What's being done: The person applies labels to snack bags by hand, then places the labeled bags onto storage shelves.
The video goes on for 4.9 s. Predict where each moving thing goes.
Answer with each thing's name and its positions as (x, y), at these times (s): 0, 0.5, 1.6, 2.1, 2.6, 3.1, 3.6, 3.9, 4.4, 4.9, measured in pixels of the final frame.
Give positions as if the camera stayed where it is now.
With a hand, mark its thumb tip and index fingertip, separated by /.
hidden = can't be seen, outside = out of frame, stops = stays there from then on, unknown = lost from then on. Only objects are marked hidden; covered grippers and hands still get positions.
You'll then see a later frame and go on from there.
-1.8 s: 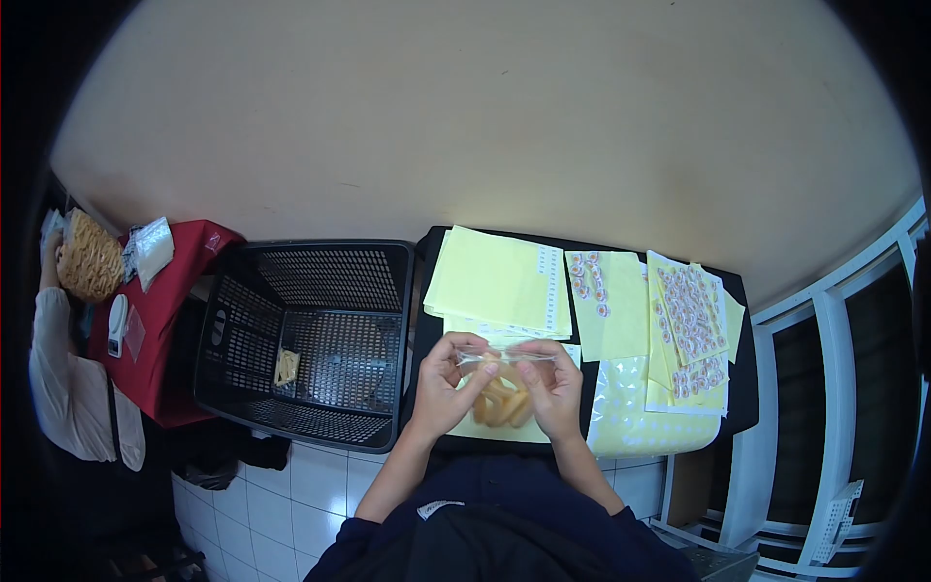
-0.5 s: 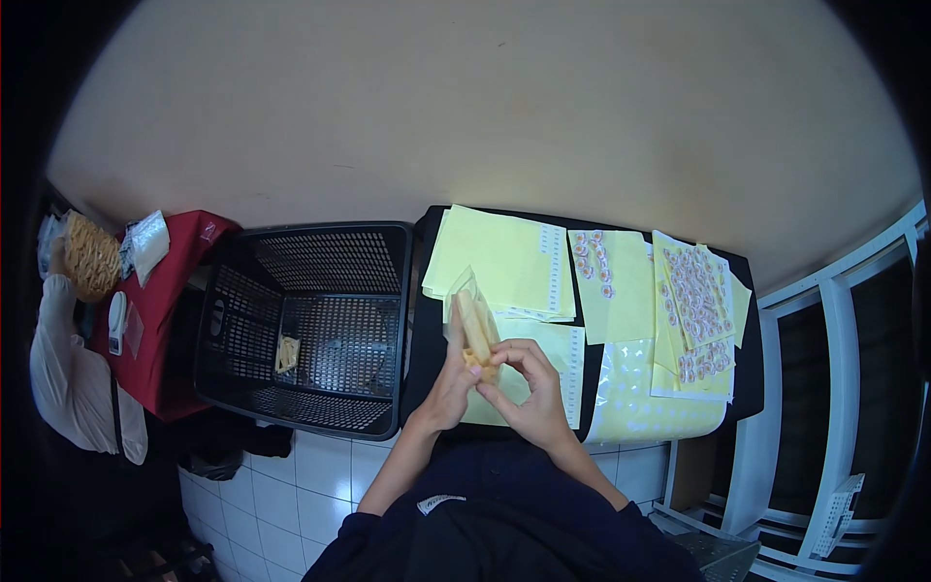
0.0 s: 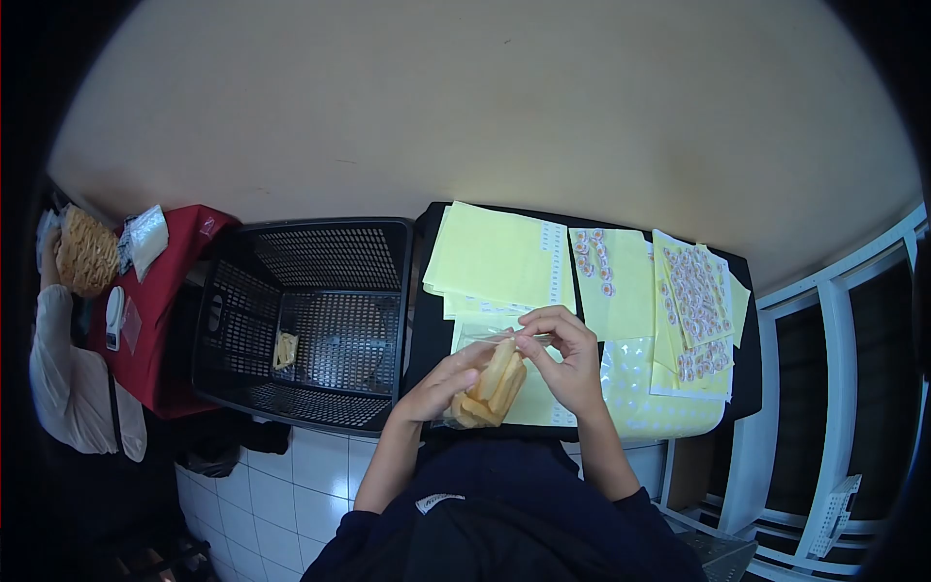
clear bag of snack sticks: (490, 383) (497, 381) (503, 377) (506, 374) (505, 376) (505, 367) (504, 359) (506, 359) (503, 359) (508, 350)
left hand: (472, 363)/(505, 338) (488, 366)/(484, 364) (502, 349)/(485, 303) (510, 353)/(478, 290) (514, 353)/(485, 297) (507, 343)/(472, 291) (503, 339)/(464, 292) (506, 341)/(470, 295) (504, 340)/(468, 295) (468, 328)/(427, 285)
right hand: (519, 340)/(521, 329) (512, 355)/(521, 330) (519, 350)/(520, 337) (522, 353)/(524, 346) (522, 350)/(529, 344) (527, 340)/(529, 334) (533, 335)/(530, 330) (540, 336)/(536, 333) (534, 335)/(527, 331) (560, 324)/(536, 322)

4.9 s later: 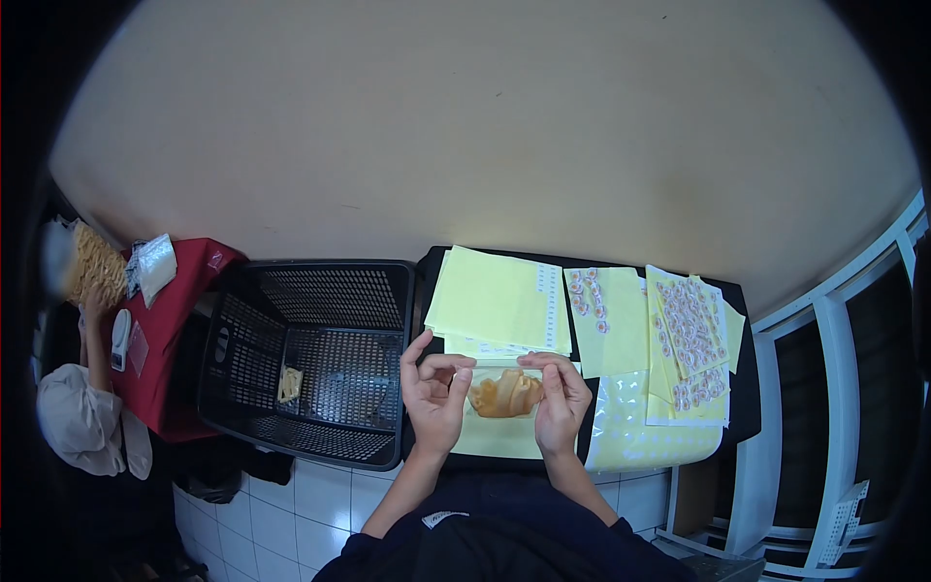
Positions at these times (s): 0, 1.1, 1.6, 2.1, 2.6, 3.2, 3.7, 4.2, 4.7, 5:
clear bag of snack sticks: (503, 390) (503, 371) (534, 388) (589, 422) (519, 405) (495, 399) (496, 398) (496, 396) (512, 397) (511, 401)
round pink logo sticker: (602, 327) (602, 327) (602, 327) (602, 327) (602, 327) (598, 323) (604, 312) (590, 318) (528, 392) (519, 396)
left hand: (466, 370)/(428, 331) (509, 373)/(474, 318) (526, 399)/(514, 353) (589, 427)/(581, 389) (512, 410)/(508, 389) (479, 399)/(487, 386) (482, 401)/(487, 386) (483, 400)/(486, 384) (499, 408)/(503, 379) (497, 409)/(499, 380)
right hand: (551, 365)/(529, 363) (521, 370)/(527, 368) (543, 395)/(550, 392) (598, 418)/(603, 418) (609, 338)/(616, 338) (599, 327)/(610, 326) (605, 311)/(610, 311) (591, 319)/(601, 317) (538, 390)/(537, 385) (529, 390)/(531, 382)

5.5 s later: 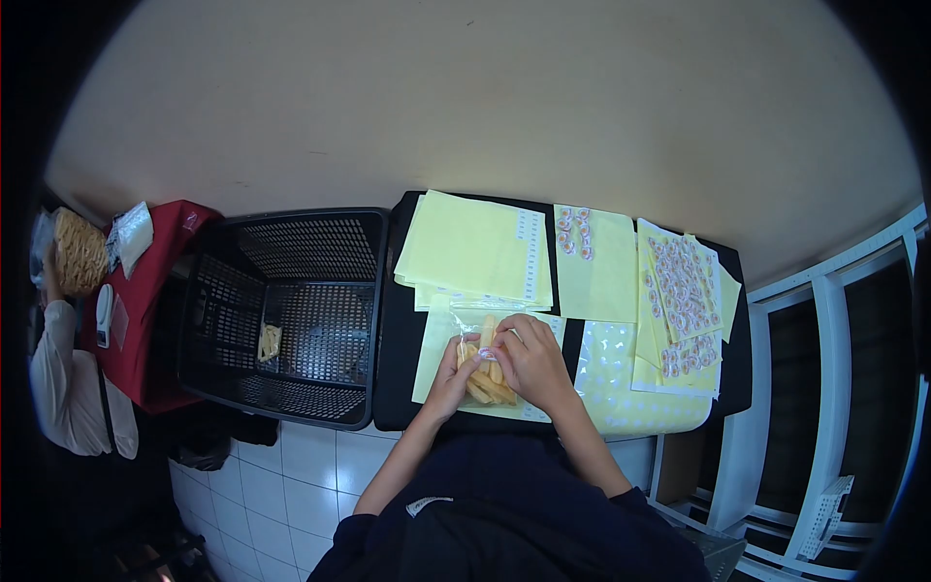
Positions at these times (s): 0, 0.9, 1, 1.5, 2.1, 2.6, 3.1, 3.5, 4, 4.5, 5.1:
clear bag of snack sticks: (484, 359) (485, 360) (485, 362) (477, 348) (470, 352) (472, 350) (478, 352) (491, 364) (502, 374) (513, 368) (481, 382)
round pink logo sticker: (487, 354) (488, 359) (487, 361) (469, 349) (468, 363) (467, 357) (470, 355) (497, 368) hidden hidden hidden
small white label: hidden hidden hidden hidden hidden hidden (546, 375) (534, 365) (500, 349) (494, 346) (466, 357)
left hand: (479, 358)/(479, 336) (487, 370)/(476, 338) (487, 367)/(476, 338) (466, 341)/(467, 337) (469, 371)/(465, 338) (467, 360)/(462, 333) (469, 358)/(465, 334) (496, 370)/(477, 329) (519, 387)/(504, 331) (521, 395)/(502, 332) (487, 407)/(470, 343)
right hand: (497, 351)/(503, 345) (497, 346)/(515, 327) (494, 350)/(512, 329) (500, 380)/(514, 342) (532, 379)/(551, 353) (533, 377)/(548, 354) (541, 373)/(544, 369) (540, 366)/(544, 364) (513, 349)/(516, 347) (510, 343)/(534, 332) (468, 367)/(504, 346)

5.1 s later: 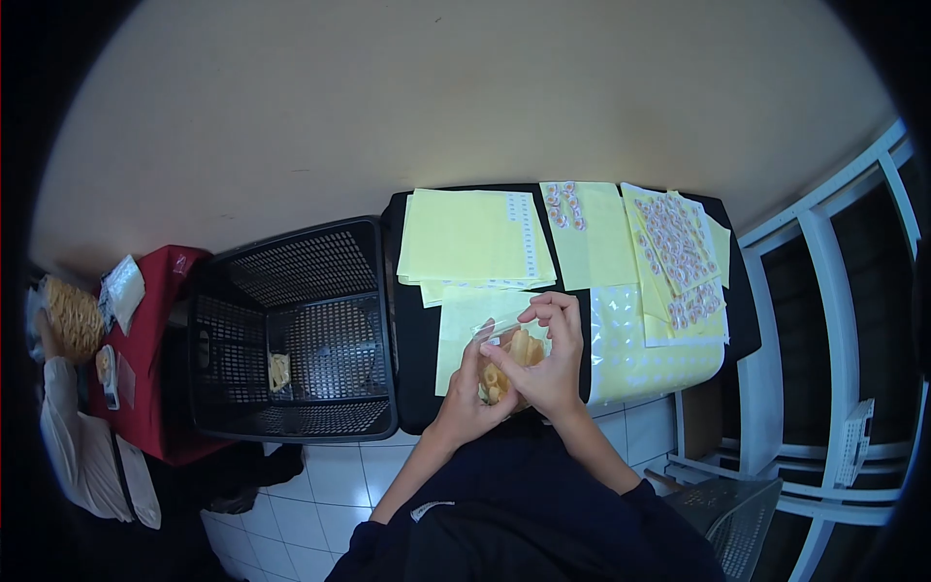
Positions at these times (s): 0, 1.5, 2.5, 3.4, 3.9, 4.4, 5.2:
clear bag of snack sticks: (278, 372) (278, 372) (276, 373) (297, 359) (295, 322) (508, 410) (530, 405)
left hand: (517, 384)/(489, 324) (604, 529)/(604, 493) (269, 377)/(266, 381) (306, 381)/(301, 382) (293, 345)/(293, 343) (495, 379)/(485, 355) (523, 365)/(499, 331)
right hand: (494, 347)/(525, 319) (719, 541)/(718, 542) (402, 416)/(398, 412) (407, 416)/(404, 415) (401, 422)/(398, 402) (513, 383)/(504, 363) (537, 364)/(536, 354)

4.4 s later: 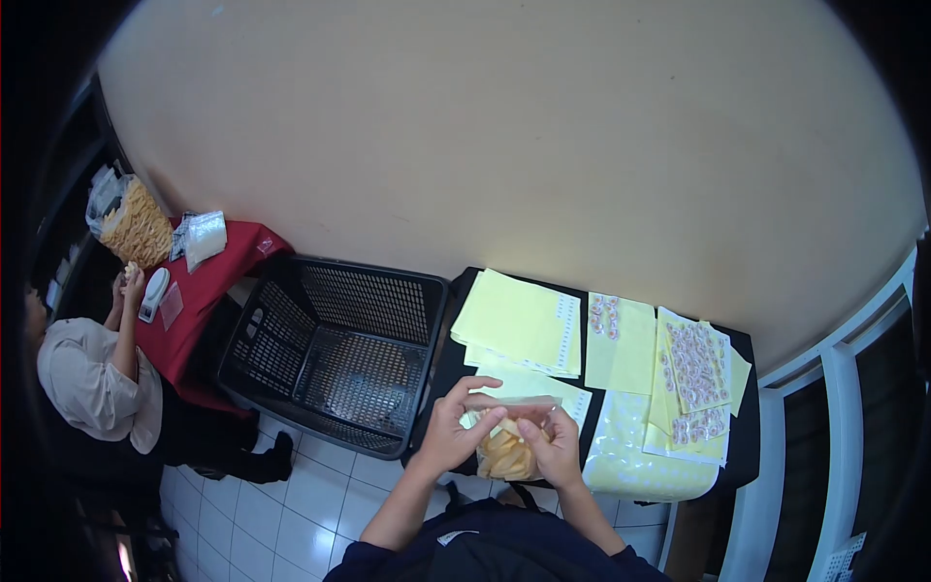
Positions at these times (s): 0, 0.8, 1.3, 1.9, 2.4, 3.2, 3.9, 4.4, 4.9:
clear bag of snack sticks: (508, 444) (534, 446) (518, 422) (528, 377) (530, 365) (536, 345) (537, 369) (510, 351) (507, 404)
left hand: (505, 417)/(504, 397) (530, 413)/(520, 382) (518, 402)/(501, 372) (522, 370)/(506, 347) (528, 367)/(504, 315) (526, 358)/(498, 300) (501, 378)/(494, 334) (486, 348)/(508, 348) (487, 392)/(507, 394)
right hand: (518, 424)/(516, 409) (541, 416)/(542, 408) (522, 402)/(527, 401) (536, 371)/(538, 371) (539, 365)/(540, 364) (541, 362)/(547, 363) (553, 381)/(554, 382) (571, 334)/(577, 324) (564, 430)/(580, 414)

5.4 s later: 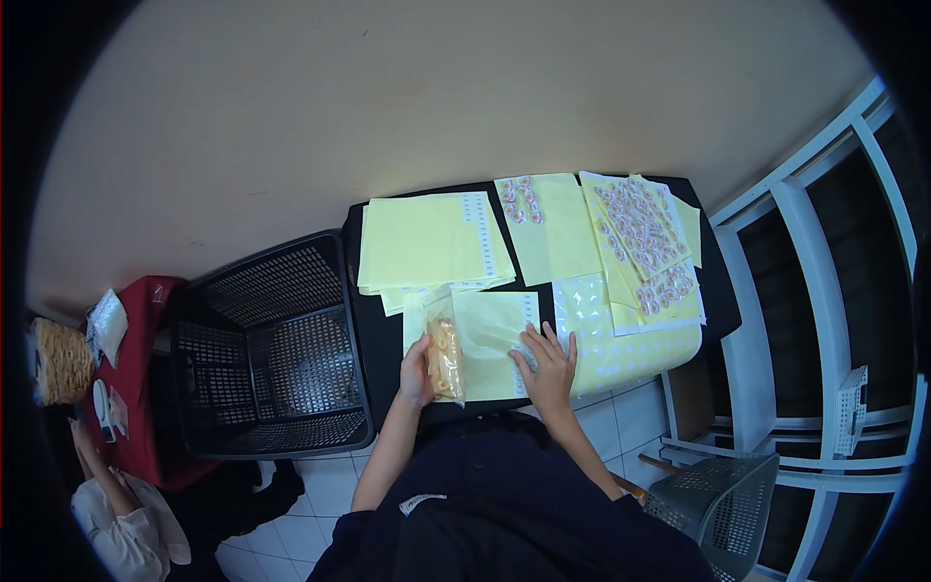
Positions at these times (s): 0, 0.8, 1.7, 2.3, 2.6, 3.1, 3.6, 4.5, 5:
clear bag of snack sticks: (445, 352) (465, 349) (479, 370) (491, 379) (473, 367) (468, 361) (468, 358) (468, 347) (470, 349)
round pink logo sticker: hidden hidden hidden hidden (537, 218) (537, 218) (536, 208) (471, 332) (478, 346)
small white label: hidden (521, 353) (467, 350) (457, 353) hidden hidden hidden hidden hidden
left hand: (423, 334)/(446, 324) (456, 340)/(442, 317) (488, 382)/(469, 337) (464, 356)/(474, 352) (443, 324)/(453, 323) (448, 323)/(450, 323) (448, 323)/(450, 323) (432, 310)/(453, 302) (433, 310)/(454, 302)
right hand: (515, 354)/(526, 335) (522, 353)/(526, 352) (475, 354)/(482, 352) (480, 353)/(500, 350) (490, 309)/(503, 302) (535, 222)/(539, 215) (542, 217)/(539, 210) (486, 342)/(477, 334) (488, 360)/(476, 347)

